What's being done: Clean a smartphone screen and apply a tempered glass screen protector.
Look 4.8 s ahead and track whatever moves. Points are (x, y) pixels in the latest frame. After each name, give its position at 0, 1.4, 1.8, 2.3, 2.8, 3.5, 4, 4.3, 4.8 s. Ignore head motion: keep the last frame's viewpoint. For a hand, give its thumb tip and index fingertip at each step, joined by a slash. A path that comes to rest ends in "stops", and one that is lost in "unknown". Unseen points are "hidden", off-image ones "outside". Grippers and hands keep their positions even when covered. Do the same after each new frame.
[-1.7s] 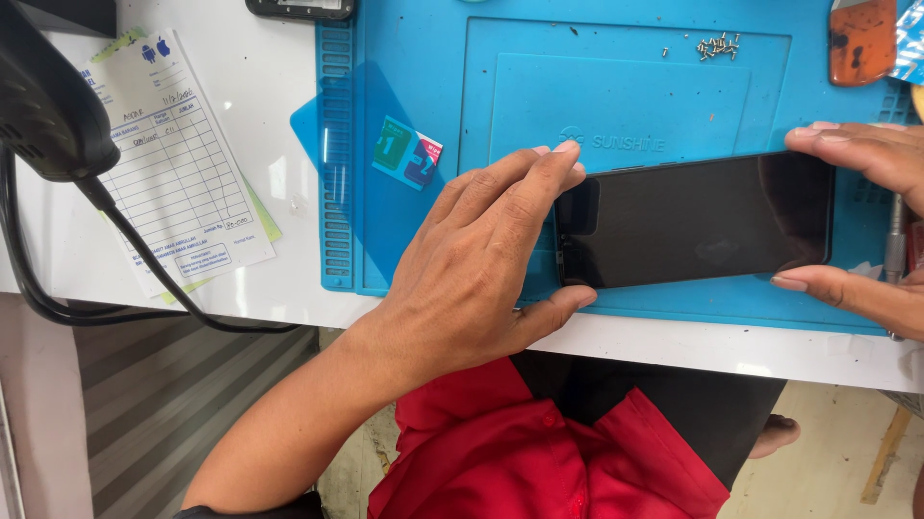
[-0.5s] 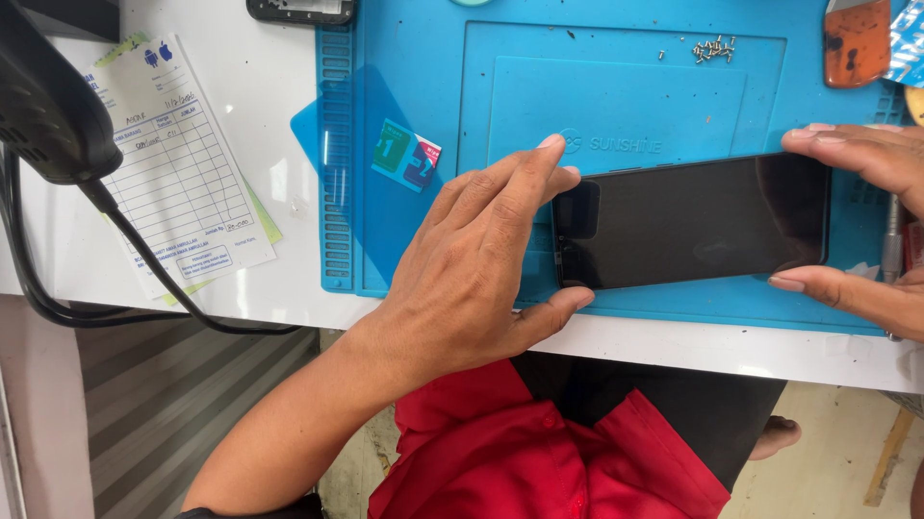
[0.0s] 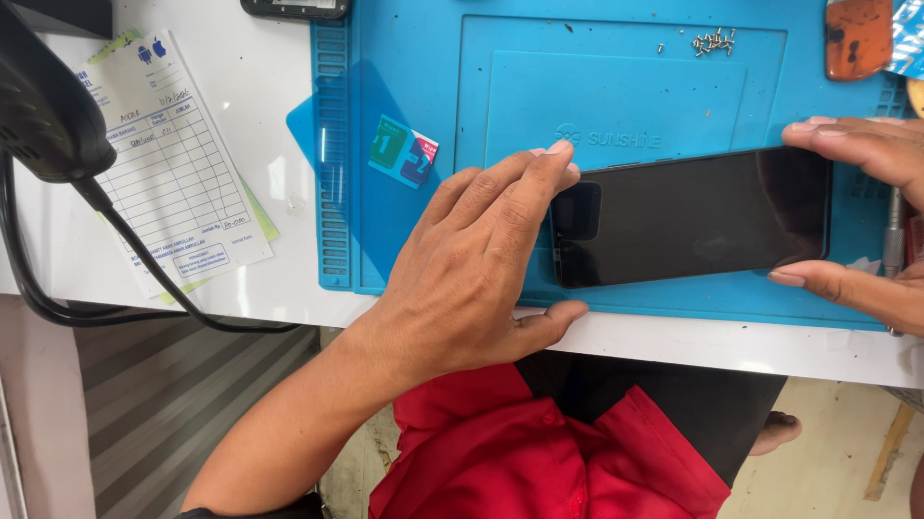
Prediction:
left hand: (579, 306)/(560, 154) (576, 282)/(565, 145) stops
right hand: (785, 274)/(810, 129) (785, 280)/(811, 128) (785, 284)/(806, 134) (784, 284)/(808, 133) (793, 286)/(813, 130) (789, 291)/(813, 134) (790, 293)/(810, 139) (795, 292)/(813, 135) (798, 244)/(806, 137)

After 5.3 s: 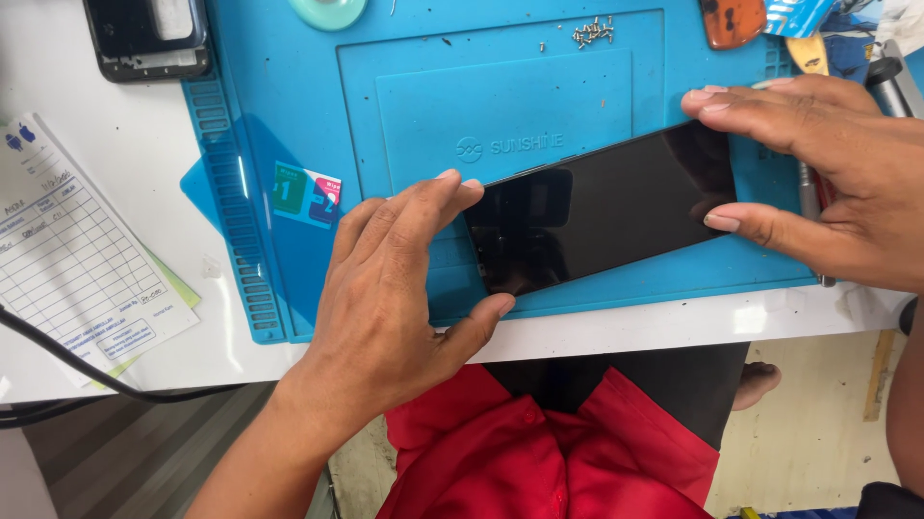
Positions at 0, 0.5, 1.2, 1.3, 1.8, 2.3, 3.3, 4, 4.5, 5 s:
black-rimmed tempered glass screen protector: (601, 208) (601, 207) (601, 207) (600, 207) (605, 207) (612, 225) (618, 224) (610, 212) (611, 203) (607, 204)
left hand: (507, 293)/(453, 183) (509, 294)/(462, 190) (510, 297)/(465, 188) (512, 301)/(466, 189) (520, 303)/(461, 193) (520, 309)/(508, 285) (526, 312)/(501, 296) (522, 291)/(492, 196) (521, 286)/(492, 188) (520, 292)/(488, 189)
right hand: (718, 221)/(708, 102) (715, 218)/(705, 106) (715, 217)/(707, 103) (716, 220)/(706, 104) (721, 223)/(710, 103) (710, 254)/(704, 150) (704, 246)/(694, 231) (697, 247)/(693, 227) (737, 222)/(719, 184) (743, 224)/(713, 179)

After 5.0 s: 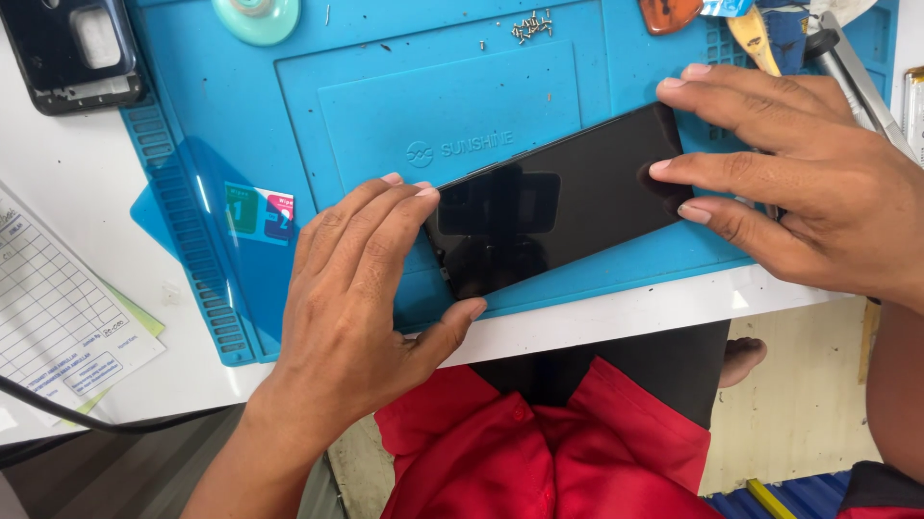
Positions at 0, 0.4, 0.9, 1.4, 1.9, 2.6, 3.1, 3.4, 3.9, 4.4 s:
black-rimmed tempered glass screen protector: (557, 200) (559, 202) (569, 200) (571, 201) (567, 202) (569, 209) (573, 239) (603, 255) (627, 280) (627, 265)
left hand: (480, 294)/(433, 196) (483, 292)/(438, 200) (488, 297)/(436, 208) (487, 298)/(438, 208) (486, 294)/(448, 238) (488, 303)/(451, 244) (481, 347)/(454, 299) (472, 305)/(461, 296) (443, 276)/(477, 260) (439, 290)/(476, 247)
right hand: (694, 208)/(661, 166) (693, 210)/(664, 166) (710, 195)/(677, 156) (712, 196)/(677, 154) (707, 203)/(670, 159) (703, 234)/(677, 161) (708, 261)/(691, 217) (765, 250)/(745, 215) (781, 223)/(763, 190) (768, 216)/(751, 163)

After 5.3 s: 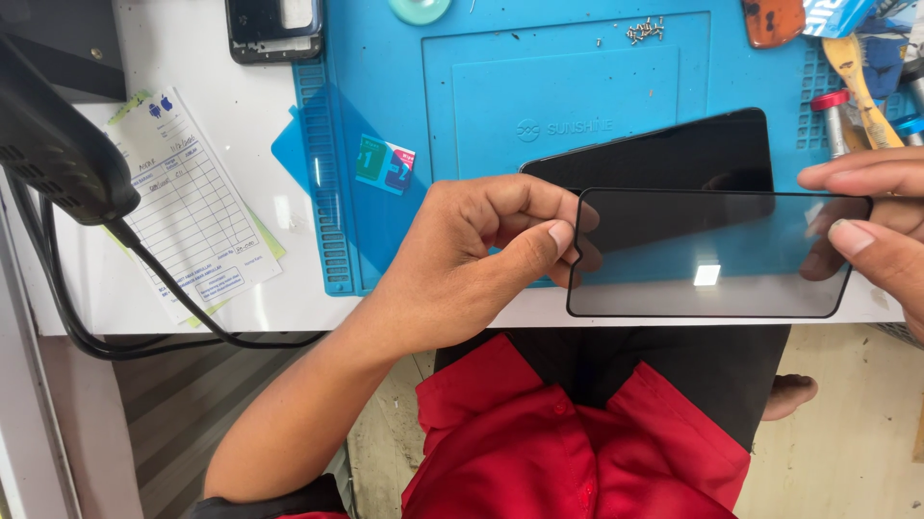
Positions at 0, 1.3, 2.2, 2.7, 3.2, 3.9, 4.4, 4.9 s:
black-rimmed tempered glass screen protector: (713, 252) (766, 375) (824, 371) (814, 362) (768, 358) stops
left hand: (567, 228)/(580, 239) (659, 332)/(659, 345) (700, 299)/(710, 313) (691, 295)/(702, 312) (660, 298)/(668, 316) (653, 303)/(659, 323) (651, 304)/(660, 323) (657, 312)/(667, 330)
right hand: (845, 226)/(830, 180) (773, 436)/(809, 350) (828, 454)/(851, 367) (808, 437)/(847, 373) (787, 431)/(800, 357) (777, 439)/(803, 375) stops

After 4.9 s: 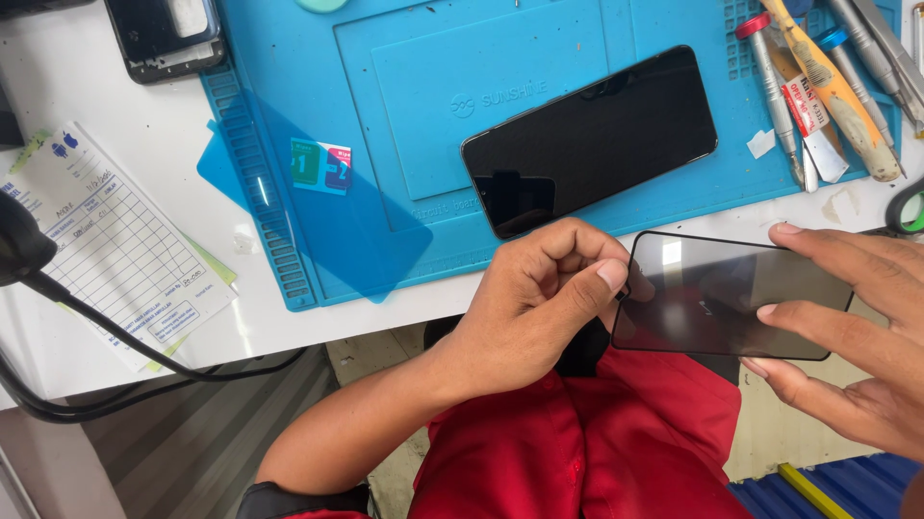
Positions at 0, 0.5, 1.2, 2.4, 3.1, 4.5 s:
black-rimmed tempered glass screen protector: (731, 296) (737, 296) (746, 302) (759, 303) (760, 322) (710, 187)
clear plastic backing film: hidden hidden hidden hidden (728, 323) (341, 441)
left hand: (615, 265)/(630, 282) (617, 265)/(631, 281) (622, 269)/(635, 291) (641, 267)/(654, 285) (652, 292)/(660, 317) (256, 426)/(281, 417)
right hand: (758, 364)/(773, 305) (764, 366)/(775, 302) (773, 368)/(767, 293) (787, 381)/(787, 301) (809, 401)/(795, 317) (740, 287)/(779, 162)

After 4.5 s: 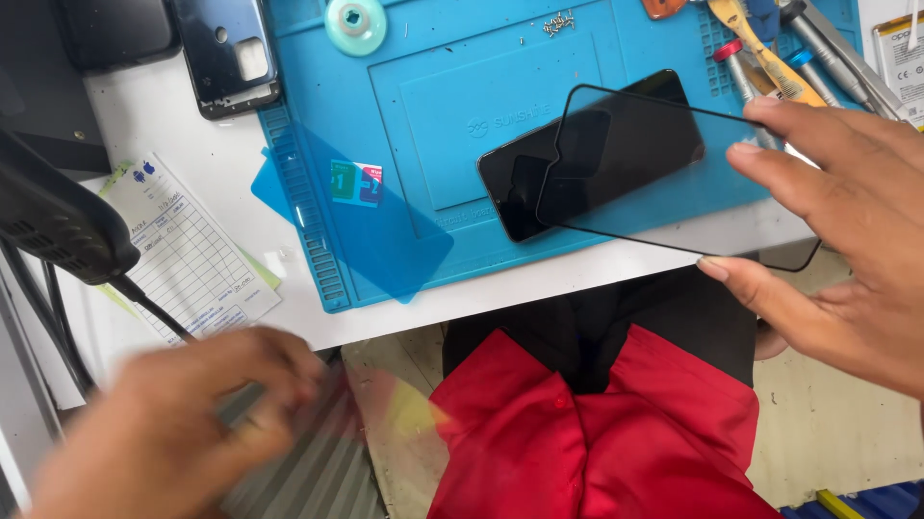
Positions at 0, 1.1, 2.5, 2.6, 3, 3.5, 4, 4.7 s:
black-rimmed tempered glass screen protector: (686, 177) (662, 149) (671, 102) (674, 100) (656, 90) (627, 79) (644, 89) (644, 91)
clear plastic backing film: (368, 418) (311, 192) stops
small piece of clear tape: hidden hidden (774, 222) (783, 221) (598, 237) hidden hidden hidden
left hand: (296, 397)/(317, 391) (581, 201)/(557, 84) (618, 194)/(599, 46) (620, 191)/(600, 42) (617, 163)/(592, 40) (604, 156)/(563, 57) (615, 169)/(572, 46) (612, 172)/(578, 45)
right hand: (722, 266)/(740, 152) (698, 214)/(692, 73) (774, 209)/(792, 211) (793, 208)/(807, 215) (619, 223)/(609, 229) (571, 234)/(546, 219) (646, 195)/(647, 197) (547, 231)/(543, 252)

